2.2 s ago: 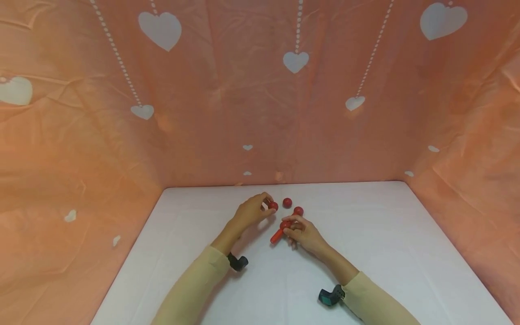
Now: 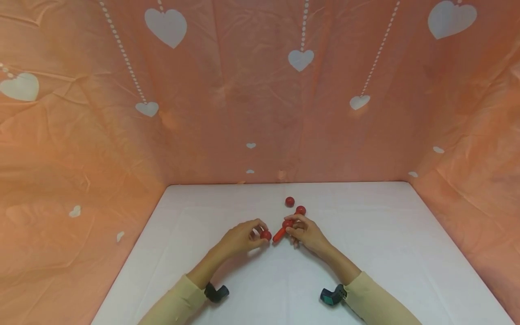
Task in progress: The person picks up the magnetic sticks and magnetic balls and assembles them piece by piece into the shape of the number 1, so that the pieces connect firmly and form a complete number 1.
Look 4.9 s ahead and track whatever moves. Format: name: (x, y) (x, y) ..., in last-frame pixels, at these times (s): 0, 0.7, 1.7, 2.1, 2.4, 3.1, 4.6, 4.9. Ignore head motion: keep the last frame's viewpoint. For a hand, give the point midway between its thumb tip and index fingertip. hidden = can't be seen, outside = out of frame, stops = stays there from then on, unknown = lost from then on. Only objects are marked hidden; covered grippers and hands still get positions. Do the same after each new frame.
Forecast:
left hand: (264, 239) (264, 246) (268, 247) (268, 247) (267, 247) (267, 247) (234, 230) (232, 233)

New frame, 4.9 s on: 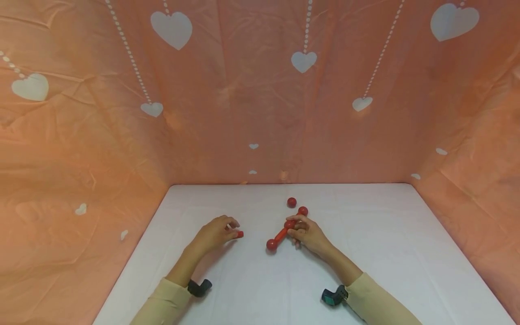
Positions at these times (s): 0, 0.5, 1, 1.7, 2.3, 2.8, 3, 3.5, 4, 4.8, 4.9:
red magnetic stick: (239, 235) (237, 234) (237, 234) (240, 233) (248, 239) (252, 244) (253, 245) (257, 253) (261, 256) stops
left hand: (234, 233) (234, 237) (234, 236) (238, 237) (246, 242) (251, 248) (253, 250) (256, 258) (259, 260) stops

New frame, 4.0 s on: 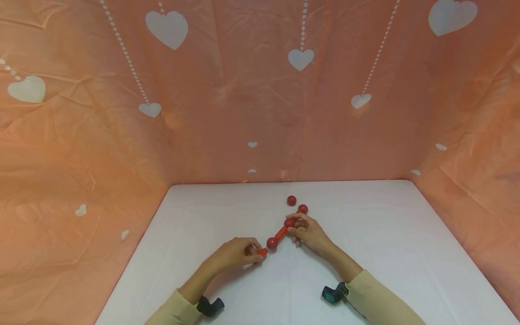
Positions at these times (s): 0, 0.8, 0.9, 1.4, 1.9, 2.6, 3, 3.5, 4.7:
left hand: (259, 259) (261, 256) (261, 256) (261, 255) (261, 252) (267, 230) (273, 217) (277, 208) (289, 200)

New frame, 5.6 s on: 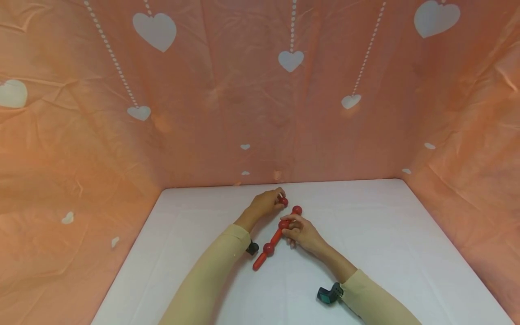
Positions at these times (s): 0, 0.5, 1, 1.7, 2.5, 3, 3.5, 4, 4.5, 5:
red magnetic ball: (284, 201) (281, 203) (276, 207) (267, 213) (253, 224) (248, 229) (245, 234) (244, 240) (242, 245) (242, 248)
left hand: (281, 203) (279, 205) (274, 207) (264, 214) (250, 226) (245, 230) (241, 237) (240, 242) (239, 247) (239, 250)
right hand: (278, 227) (278, 227) (278, 226) (279, 225) (279, 226) (278, 226) (279, 227) (280, 227) (279, 226) (265, 234)

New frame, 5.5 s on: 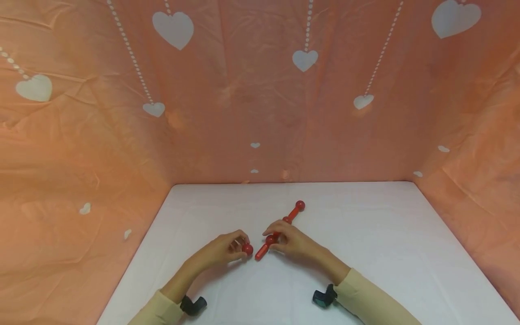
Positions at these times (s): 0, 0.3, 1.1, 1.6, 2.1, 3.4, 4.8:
red magnetic ball: (248, 249) (248, 252) (247, 255) (248, 256) (249, 258) (253, 260) (255, 262)
left hand: (245, 251) (244, 254) (244, 257) (244, 258) (246, 260) (250, 263) (250, 264)

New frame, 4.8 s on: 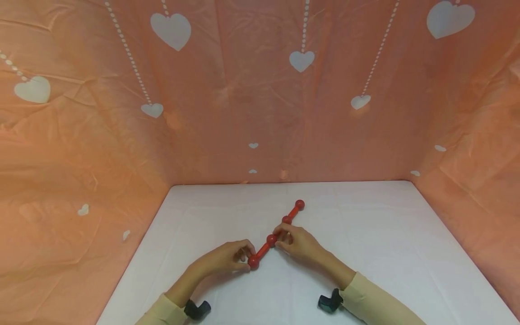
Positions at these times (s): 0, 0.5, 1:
red magnetic ball: (253, 262) (260, 265) (271, 266)
red magnetic stick: (262, 251) (267, 252) (275, 253)
left hand: (249, 264) (257, 267) (266, 268)

